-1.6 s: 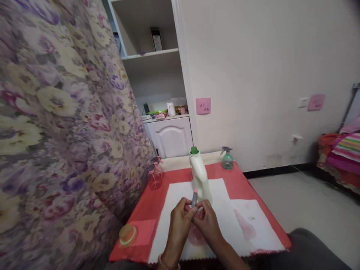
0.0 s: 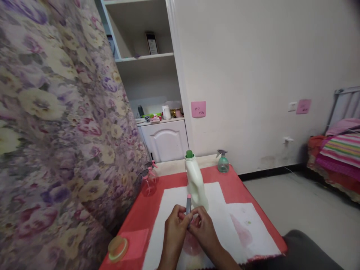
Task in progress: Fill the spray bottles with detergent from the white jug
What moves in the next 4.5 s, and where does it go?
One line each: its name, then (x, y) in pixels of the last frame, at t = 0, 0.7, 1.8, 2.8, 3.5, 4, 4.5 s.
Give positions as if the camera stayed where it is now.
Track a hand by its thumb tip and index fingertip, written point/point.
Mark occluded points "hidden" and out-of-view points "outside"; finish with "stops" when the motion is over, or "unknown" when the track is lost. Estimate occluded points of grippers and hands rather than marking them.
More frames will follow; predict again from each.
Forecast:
left hand: (191, 213)/(186, 213) (191, 210)/(184, 212) (190, 213)/(185, 224) (190, 211)/(184, 224) (174, 219)/(175, 225) (181, 233)/(185, 234) (183, 237)/(188, 237)
right hand: (188, 222)/(190, 218) (189, 222)/(189, 217) (191, 223)/(190, 217) (191, 221)/(188, 216) (195, 236)/(195, 216) (195, 244)/(192, 218) (195, 240)/(200, 217)

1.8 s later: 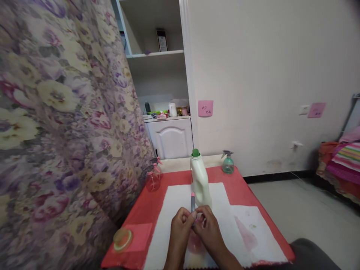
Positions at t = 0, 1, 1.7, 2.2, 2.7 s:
pink spray bottle: (195, 240) (194, 239) (195, 233) (196, 233) (198, 231)
left hand: (195, 211)/(189, 221) (196, 209)/(188, 221) (178, 215)/(179, 221) (184, 230)/(187, 231) (186, 234)/(190, 234)
right hand: (195, 220)/(194, 215) (196, 218)/(192, 213) (198, 234)/(199, 214) (198, 241)/(196, 216) (198, 238)/(203, 215)

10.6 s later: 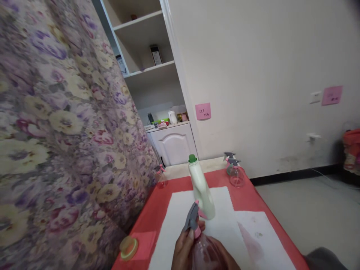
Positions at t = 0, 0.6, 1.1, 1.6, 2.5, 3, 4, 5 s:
pink spray bottle: (206, 254) (205, 251) (203, 250) (203, 250) (204, 250) (204, 250) (209, 243) (211, 238)
grey and pink spray head with tube: (193, 218) (185, 215) (181, 215) (179, 216) (179, 215) (178, 214) (146, 209) (169, 208)
left hand: (193, 231)/(198, 225) (192, 224)/(191, 218) (186, 224)/(186, 216) (183, 225)/(185, 219) (182, 225)/(187, 221) (181, 225)/(185, 221) (151, 214)/(148, 212) (165, 212)/(169, 208)

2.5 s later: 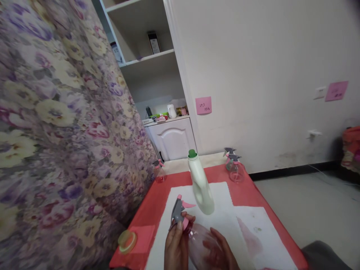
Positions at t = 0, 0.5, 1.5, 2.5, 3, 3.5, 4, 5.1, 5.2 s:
pink spray bottle: (203, 246) (203, 245) (208, 238) (209, 233) (210, 230) (185, 223) (183, 215) (188, 217) (188, 217)
grey and pink spray head with tube: (178, 211) (177, 210) (144, 204) (168, 202) stops
left hand: (181, 222)/(186, 217) (180, 221)/(184, 217) (148, 210)/(146, 208) (163, 207)/(168, 203) (177, 214)/(178, 207) (184, 229)/(184, 211) (184, 219)/(180, 201) (187, 228)/(185, 203) (187, 228)/(185, 203)
right hand: (218, 267)/(211, 232) (216, 263)/(213, 232) (218, 255)/(217, 227) unknown

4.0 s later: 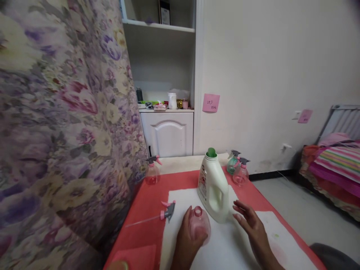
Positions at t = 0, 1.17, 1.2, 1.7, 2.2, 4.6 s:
white detergent jug: (213, 186) (213, 187) (214, 186) (239, 195) (267, 219) (268, 218)
left hand: (201, 232)/(192, 209) (201, 243)/(194, 211) (201, 243)/(193, 211) (200, 241)/(193, 210) (200, 221)/(198, 204) (203, 214)/(207, 211)
right hand: (238, 213)/(237, 203) (221, 181)/(223, 197) (222, 180)/(223, 196) (246, 181)/(257, 199) (264, 203)/(273, 213) (246, 214)/(240, 200)

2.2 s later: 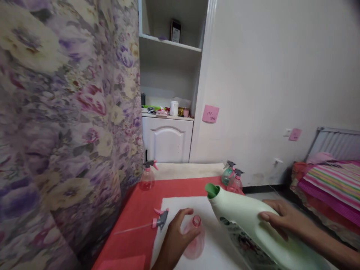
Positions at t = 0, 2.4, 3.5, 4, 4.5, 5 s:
left hand: (195, 230)/(194, 212) (199, 224)/(202, 220) stops
right hand: (258, 214)/(266, 225) (241, 223)/(235, 210) (241, 224)/(237, 211) (241, 223)/(236, 210) (241, 221)/(232, 207) (241, 222)/(235, 208)

